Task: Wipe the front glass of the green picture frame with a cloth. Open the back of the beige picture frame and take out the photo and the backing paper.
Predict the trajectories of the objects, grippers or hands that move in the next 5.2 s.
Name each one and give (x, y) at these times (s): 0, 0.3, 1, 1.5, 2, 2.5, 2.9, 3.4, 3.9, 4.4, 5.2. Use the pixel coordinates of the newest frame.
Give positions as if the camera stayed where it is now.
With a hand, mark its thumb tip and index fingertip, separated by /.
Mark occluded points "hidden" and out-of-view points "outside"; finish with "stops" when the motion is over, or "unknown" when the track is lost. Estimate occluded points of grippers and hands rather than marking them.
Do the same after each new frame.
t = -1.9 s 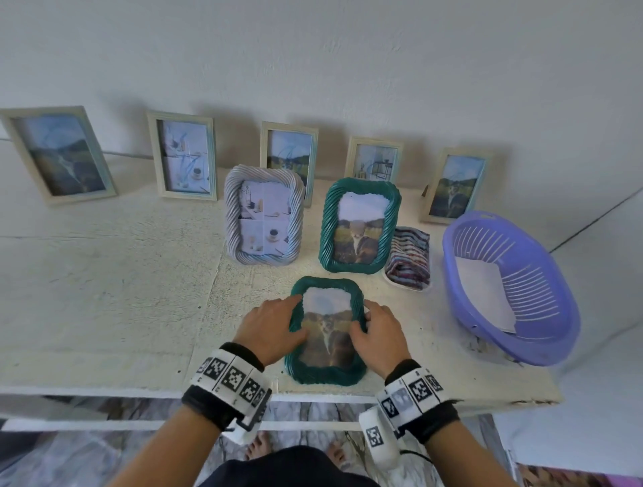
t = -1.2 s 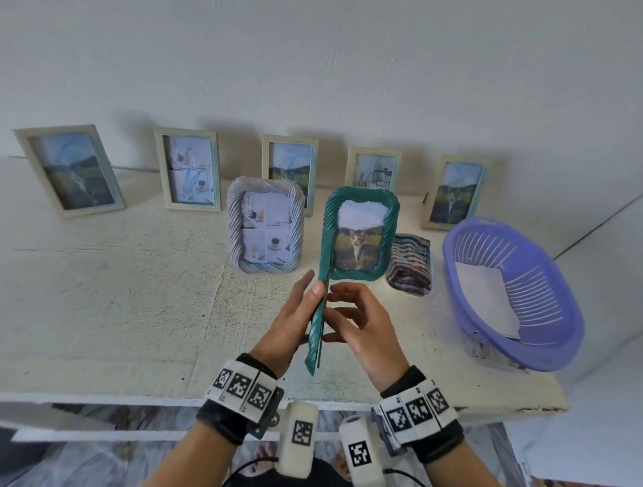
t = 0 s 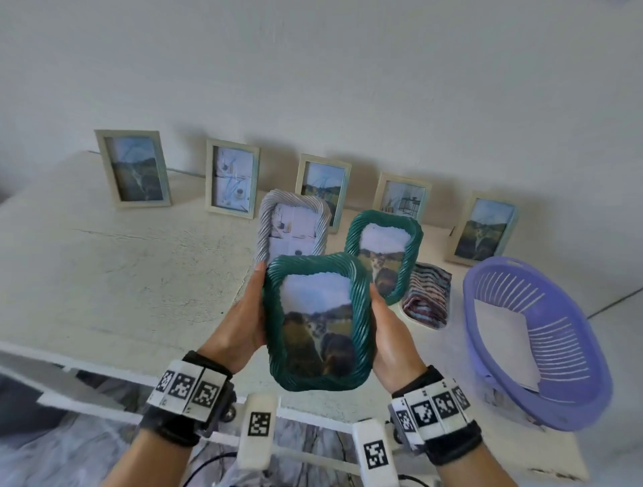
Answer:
green rope-edged picture frame: (318, 322) (236, 272) (200, 232) stops
beige picture frame: (484, 230) (484, 230) (484, 230) (484, 230) (484, 230) (484, 228) (498, 213) (468, 248) (348, 321) (344, 337) (332, 352)
cat photo: (484, 230) (484, 230) (484, 230) (484, 230) (484, 230) (483, 229) (495, 214) (463, 251) (346, 321) hidden hidden
left hand: (264, 264)/(295, 267) (178, 216)/(215, 233) (151, 181)/(180, 210) (127, 230)/(145, 245) (393, 222)/(394, 236) (486, 198)/(470, 210) (516, 189)/(490, 187) (469, 224)/(447, 197) (365, 329)/(341, 288) (355, 337)/(336, 287) (310, 341)/(303, 334)
right hand: (362, 282)/(335, 289) (280, 245)/(271, 239) (221, 220)/(228, 188) (232, 246)/(233, 239) (450, 243)/(440, 237) (517, 222)/(523, 223) (525, 215)/(526, 210) (519, 256)/(510, 240) (387, 318)/(378, 300) (380, 304)/(358, 301) (355, 353)/(352, 346)

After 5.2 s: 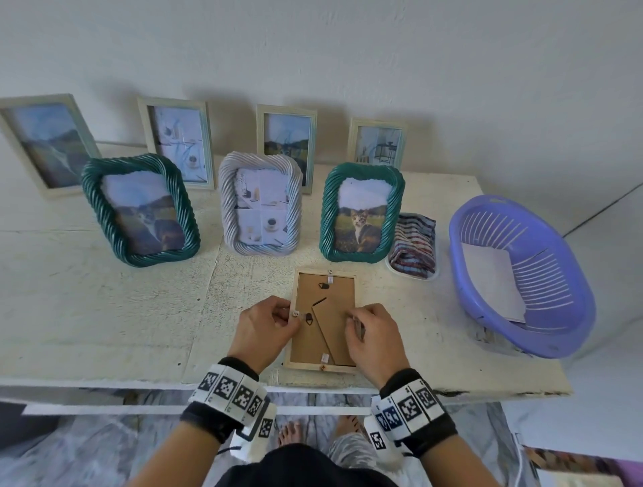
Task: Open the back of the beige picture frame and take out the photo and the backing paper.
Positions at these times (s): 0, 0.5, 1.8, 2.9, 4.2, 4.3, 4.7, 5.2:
brown backing board with stand: (325, 320) (325, 320) (325, 320) (325, 320) (321, 320) (320, 320) (352, 319) (384, 329)
right hand: (349, 318)/(345, 311) (355, 322)/(352, 306) (324, 270)/(333, 273) (315, 376)/(333, 375) (319, 344)/(332, 332) (318, 341)/(328, 333) (351, 334)/(354, 326) (381, 345)/(385, 326)

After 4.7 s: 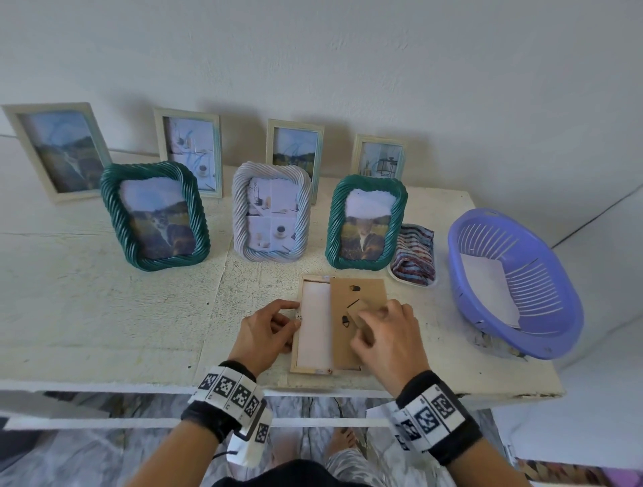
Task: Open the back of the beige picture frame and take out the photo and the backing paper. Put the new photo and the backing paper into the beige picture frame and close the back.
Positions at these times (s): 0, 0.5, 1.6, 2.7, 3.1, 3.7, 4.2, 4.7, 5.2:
brown backing board with stand: (359, 323) (388, 334) (391, 339) stops
cat photo: (315, 325) (315, 325) (325, 315) (346, 296) (421, 342) (518, 384) (515, 336) (488, 342) (488, 342)
purple plastic basket: (515, 283) (515, 283) (515, 283) (515, 283) (515, 283) (529, 275) (536, 269) (537, 282) (528, 280)
left hand: (297, 322)/(299, 307) (298, 321)/(299, 308) (296, 321)/(299, 307) (334, 283)/(342, 303) (393, 291)/(380, 270) (483, 306)/(473, 285) (491, 301)/(474, 281) (499, 329)/(479, 295) (495, 324)/(477, 296)
right hand: (358, 337)/(361, 330) (387, 349)/(389, 330) (302, 350)/(322, 284) (367, 312)/(368, 289) (447, 365)/(442, 355) (545, 413)/(538, 401) (531, 337)/(536, 339) (612, 303)/(617, 315) (479, 275)/(483, 259)

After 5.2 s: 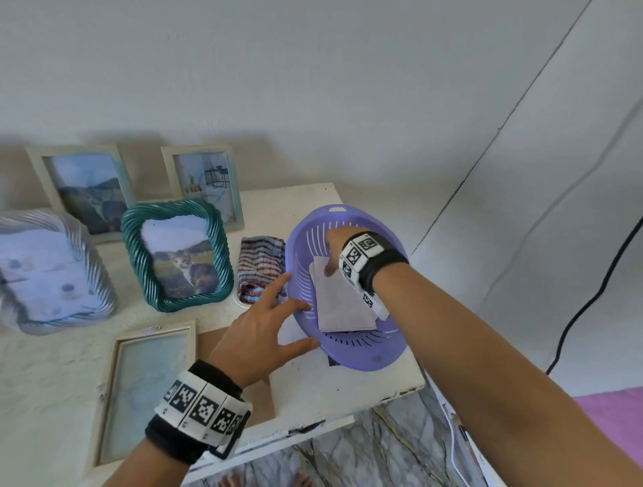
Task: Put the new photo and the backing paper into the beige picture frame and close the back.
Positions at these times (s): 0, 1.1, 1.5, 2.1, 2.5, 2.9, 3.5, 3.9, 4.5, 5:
brown backing board with stand: (242, 385) (242, 385) (242, 385) (242, 385) (242, 385) (242, 385) (242, 385) (235, 375) (147, 389) (145, 389)
white-backed still-life photo: (343, 294) (233, 294) (53, 379) outside outside outside outside outside outside hidden
left hand: (318, 346)/(311, 312) (230, 282)/(236, 267) (111, 340)/(104, 336) (100, 383)/(92, 382) (108, 392)/(100, 387) (117, 395)/(109, 369) (99, 409)/(109, 382) (97, 401)/(107, 380) (98, 400)/(95, 387) (99, 401)/(95, 389)
right hand: (333, 277)/(335, 259) (291, 235)/(267, 226) (198, 320)/(197, 308) (176, 365)/(180, 364) (178, 378)/(183, 374) (176, 381)/(174, 329) (176, 380)/(179, 349) (222, 381)/(246, 355) (128, 392)/(159, 365) (173, 376)/(168, 366)

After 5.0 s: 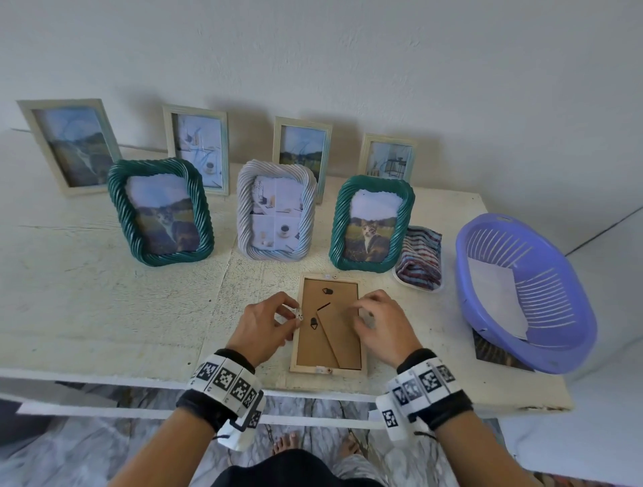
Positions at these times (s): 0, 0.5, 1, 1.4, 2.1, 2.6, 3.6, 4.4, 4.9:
beige picture frame: (330, 324) (330, 324) (330, 324) (330, 324) (330, 324) (330, 324) (328, 325) (358, 315) (395, 321)
brown backing board with stand: (330, 323) (330, 324) (330, 324) (330, 324) (330, 324) (330, 324) (328, 324) (367, 318) hidden
left hand: (299, 320)/(297, 311) (299, 319)/(303, 309) (297, 318)/(311, 314) (298, 318)/(311, 318) (296, 319)/(312, 317) (298, 318)/(312, 318) (299, 318)/(299, 295) (326, 268)/(338, 269) (351, 297)/(348, 285)
right hand: (353, 320)/(346, 311) (366, 328)/(360, 322) (354, 324)/(365, 322) (350, 321)/(359, 311) (345, 295)/(324, 270) (350, 297)/(328, 269) (321, 354)/(337, 305) (381, 306)/(371, 287) (429, 312)/(425, 296)

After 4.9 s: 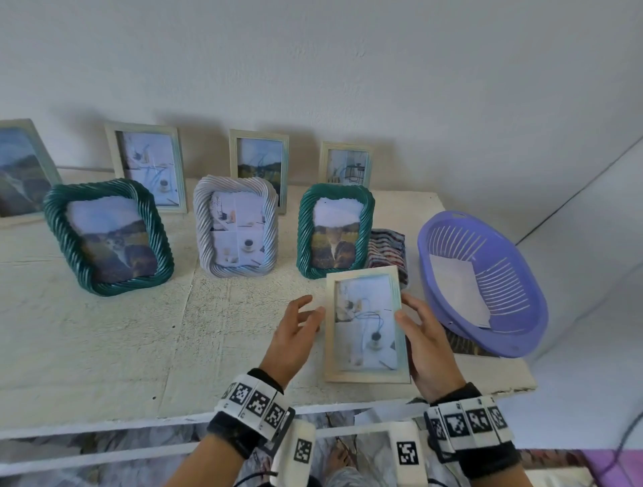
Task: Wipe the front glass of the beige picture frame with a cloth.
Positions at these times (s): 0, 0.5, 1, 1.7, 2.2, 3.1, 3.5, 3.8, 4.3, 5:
beige picture frame: (366, 325) (296, 322) (281, 318) (285, 309) (295, 309) (292, 307) (293, 303) (297, 304) (297, 302) (300, 309)
white-backed still-life photo: (366, 325) (296, 322) (281, 317) (285, 309) (292, 309) (286, 310) (282, 309) (291, 305) (291, 304) (297, 309)
striped cloth: (388, 252) (382, 251) (382, 248) (385, 267) (317, 286) (301, 277) (294, 279) (310, 270) (307, 274) (318, 317)
left hand: (320, 307)/(317, 294) (259, 301)/(264, 278) (245, 296)/(250, 275) (250, 289)/(250, 261) (271, 279)/(264, 247) (260, 280)/(256, 250) (259, 276)/(257, 244) (264, 278)/(259, 246) (263, 274)/(258, 243) (263, 279)/(259, 251)
right hand: (397, 313)/(392, 297) (383, 263)/(390, 247) (368, 253)/(381, 248) (389, 275)/(390, 254) (312, 305)/(312, 277) (303, 322)/(286, 278) (294, 318)/(278, 280) (318, 303)/(299, 267) (318, 311)/(298, 276) (330, 335)/(313, 312)

